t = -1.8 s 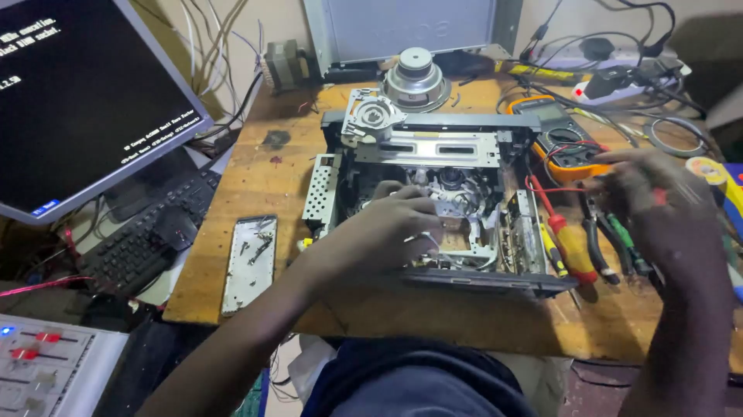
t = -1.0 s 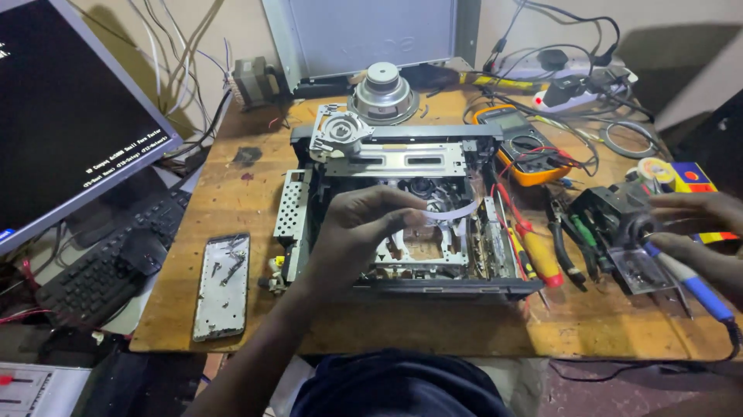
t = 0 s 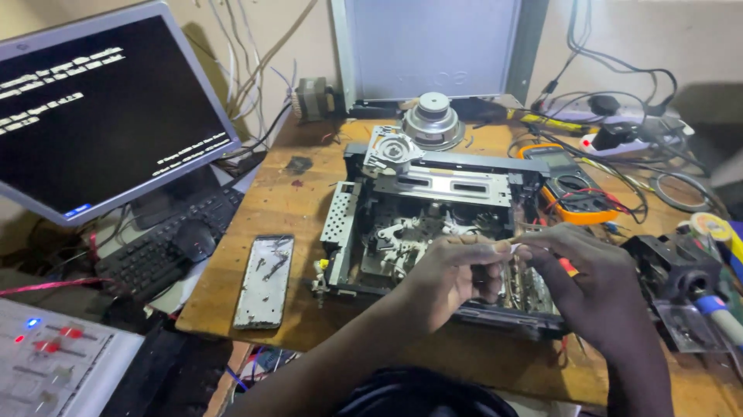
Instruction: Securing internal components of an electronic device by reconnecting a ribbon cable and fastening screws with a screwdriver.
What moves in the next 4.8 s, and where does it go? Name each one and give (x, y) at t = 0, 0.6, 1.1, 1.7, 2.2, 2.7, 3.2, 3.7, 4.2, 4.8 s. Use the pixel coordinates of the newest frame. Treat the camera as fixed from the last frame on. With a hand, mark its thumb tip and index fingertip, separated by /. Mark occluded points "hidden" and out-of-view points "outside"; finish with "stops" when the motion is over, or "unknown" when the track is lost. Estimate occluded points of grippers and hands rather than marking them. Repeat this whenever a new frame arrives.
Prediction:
white flat ribbon cable with blue tip: (517, 248) (514, 252) (546, 247) (536, 240) (533, 252) (519, 249) (523, 246) (545, 241) (559, 237) (565, 237)
left hand: (505, 251)/(495, 268) (489, 255)/(480, 273) (436, 265)/(448, 241) (417, 257)/(424, 239) (419, 254)/(425, 235) (425, 255)/(437, 240) (429, 253)/(433, 242) (427, 252)/(445, 233) (417, 234)/(429, 218) (494, 283)/(493, 289)
right hand: (528, 254)/(520, 249) (512, 258)/(512, 253) (571, 248)/(578, 255) (541, 229)/(544, 235) (542, 234)/(544, 236) (513, 249)/(518, 250) (535, 227)/(534, 236) (578, 208)/(579, 217) (604, 208)/(608, 224) (613, 211)/(616, 222)

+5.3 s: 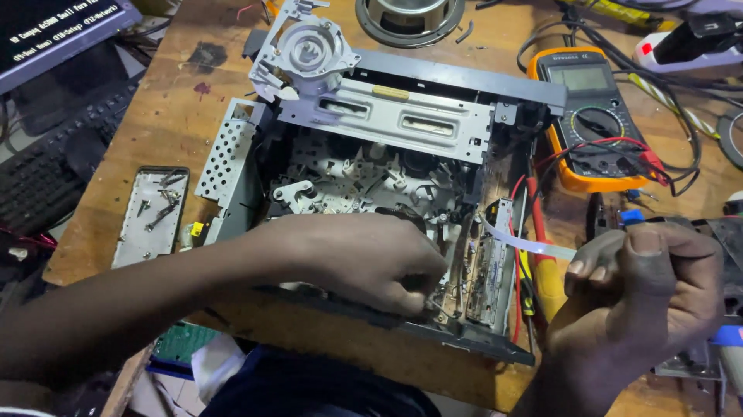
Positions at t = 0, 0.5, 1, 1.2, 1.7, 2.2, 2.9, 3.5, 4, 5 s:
white flat ribbon cable with blue tip: (546, 249) (532, 247) (523, 249) (520, 250) (499, 258) (519, 249) (443, 194) (441, 136) (458, 157) (471, 132)
video head drum with green circuit board: (309, 50) (309, 50) (309, 50) (309, 50) (309, 50) (309, 50) (309, 50) (319, 43) (325, 13) (420, 84)
left hand: (420, 302)/(407, 292) (372, 294)/(399, 290) (342, 284)/(377, 307) (322, 229)/(400, 244) (292, 212)/(355, 208) (277, 215)/(320, 216) (297, 245)/(327, 220) (323, 101)/(283, 29) (245, 46)/outside (304, 15)/(418, 85)
right hand: (643, 232)/(636, 252) (631, 229)/(615, 252) (615, 226)/(611, 237) (613, 226)/(607, 238) (545, 222)/(547, 229) (592, 227)/(590, 236) (456, 154)/(463, 166) (443, 126)/(457, 114) (474, 128)/(465, 128) (497, 131)/(466, 151)

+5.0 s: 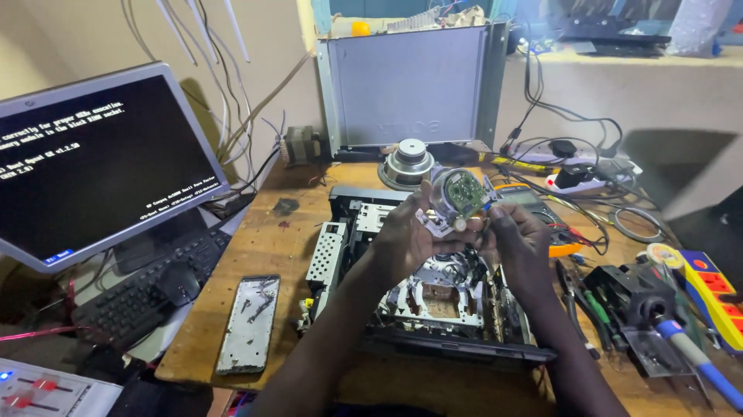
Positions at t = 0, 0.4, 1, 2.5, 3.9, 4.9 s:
white flat ribbon cable with blue tip: (488, 211) (485, 212) (486, 213) (487, 215) (497, 225) (494, 212)
video head drum with green circuit board: (457, 197) (452, 207) (455, 208) (457, 216) (455, 214) (453, 208)
left hand: (424, 172)/(461, 195) (456, 193)/(460, 196) (459, 195)/(461, 192) (455, 204)/(458, 205) (442, 191)/(455, 208) (450, 210)/(454, 208)
right hand: (499, 208)/(486, 221) (494, 208)/(482, 220) (497, 213)/(485, 228) (503, 213)/(487, 228) (481, 227)/(488, 206) (488, 220)/(483, 198)

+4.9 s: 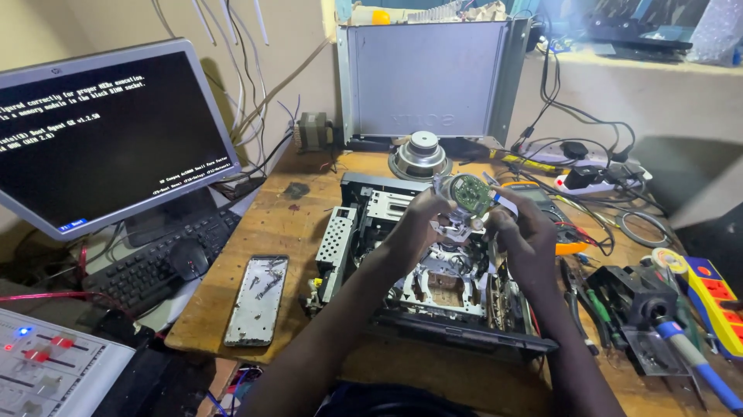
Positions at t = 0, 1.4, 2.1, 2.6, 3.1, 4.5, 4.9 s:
white flat ribbon cable with blue tip: (506, 204) (485, 208) (490, 210) (488, 208) (484, 209) (504, 252) (497, 255)
video head drum with green circuit board: (466, 198) (457, 202) (464, 196) (462, 199) (462, 196) (435, 229) (430, 227)
left hand: (465, 198)/(468, 197) (458, 198)/(459, 202) (453, 188)/(463, 189) (447, 187)/(459, 192) (448, 195)/(451, 200) (411, 203)/(438, 223) (406, 202)/(438, 217)
right hand: (500, 212)/(495, 190) (486, 213)/(490, 202) (487, 211)/(491, 209) (486, 211)/(487, 206) (486, 210)/(484, 220) (524, 201)/(528, 170) (469, 252)/(475, 231)

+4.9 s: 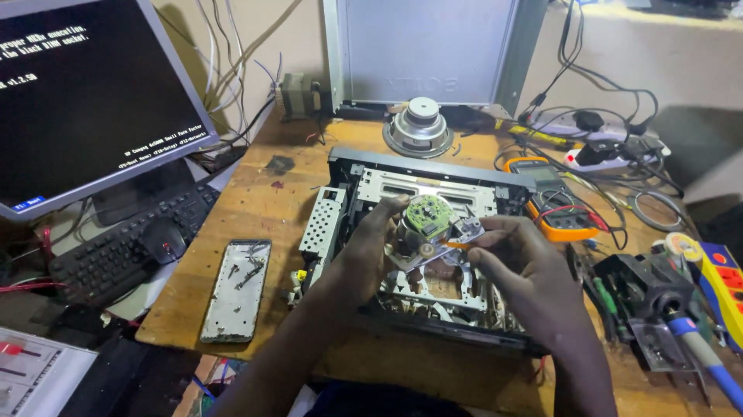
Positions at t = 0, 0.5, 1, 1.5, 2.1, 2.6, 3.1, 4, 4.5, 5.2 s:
white flat ribbon cable with blue tip: (503, 257) (493, 262) (512, 278) (552, 213) (516, 246) (579, 283) stops
video head drum with green circuit board: (427, 224) (428, 180) (433, 176) (441, 176) (464, 212) (465, 222) (474, 225) (449, 250) (443, 253) (444, 262)
left hand: (400, 197)/(437, 212) (435, 191)/(433, 166) (439, 183)/(440, 162) (446, 178)/(442, 165) (473, 218)/(460, 199) (472, 223)/(461, 207) (473, 211)/(475, 209) (410, 269)/(427, 238) (414, 289)/(407, 243) (414, 298)/(405, 262)
right hand: (472, 254)/(480, 228) (490, 266)/(482, 259) (531, 267)/(510, 258) (628, 174)/(623, 162) (549, 229)/(523, 227) (494, 242)/(486, 199) (482, 253)/(475, 202) (457, 278)/(453, 227) (452, 280)/(451, 232) (455, 292)/(450, 243)

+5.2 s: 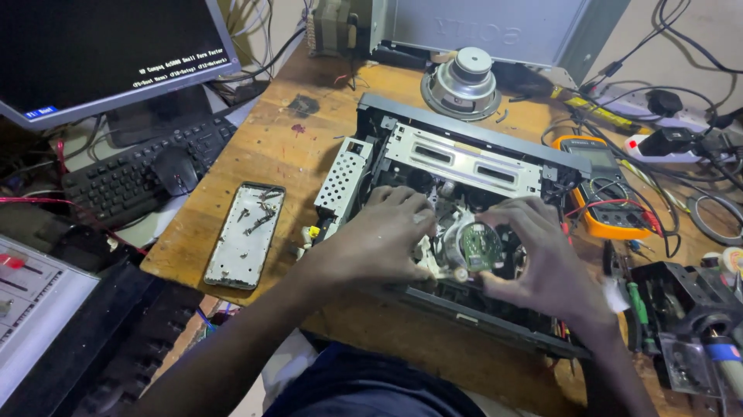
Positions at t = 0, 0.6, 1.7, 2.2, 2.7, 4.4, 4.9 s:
video head drum with green circuit board: (472, 246) (469, 244) (489, 251) (490, 251) (489, 251) (462, 244) (462, 244)
left hand: (433, 279)/(428, 237) (431, 254)/(449, 226) (476, 291)/(506, 241) (470, 288)/(495, 235) (458, 294)/(505, 222) (364, 241)/(370, 208) (221, 207)/(236, 198)
right hand: (478, 279)/(484, 225) (473, 278)/(472, 223) (538, 257)/(521, 225) (532, 261)/(516, 235) (507, 298)/(504, 279) unknown

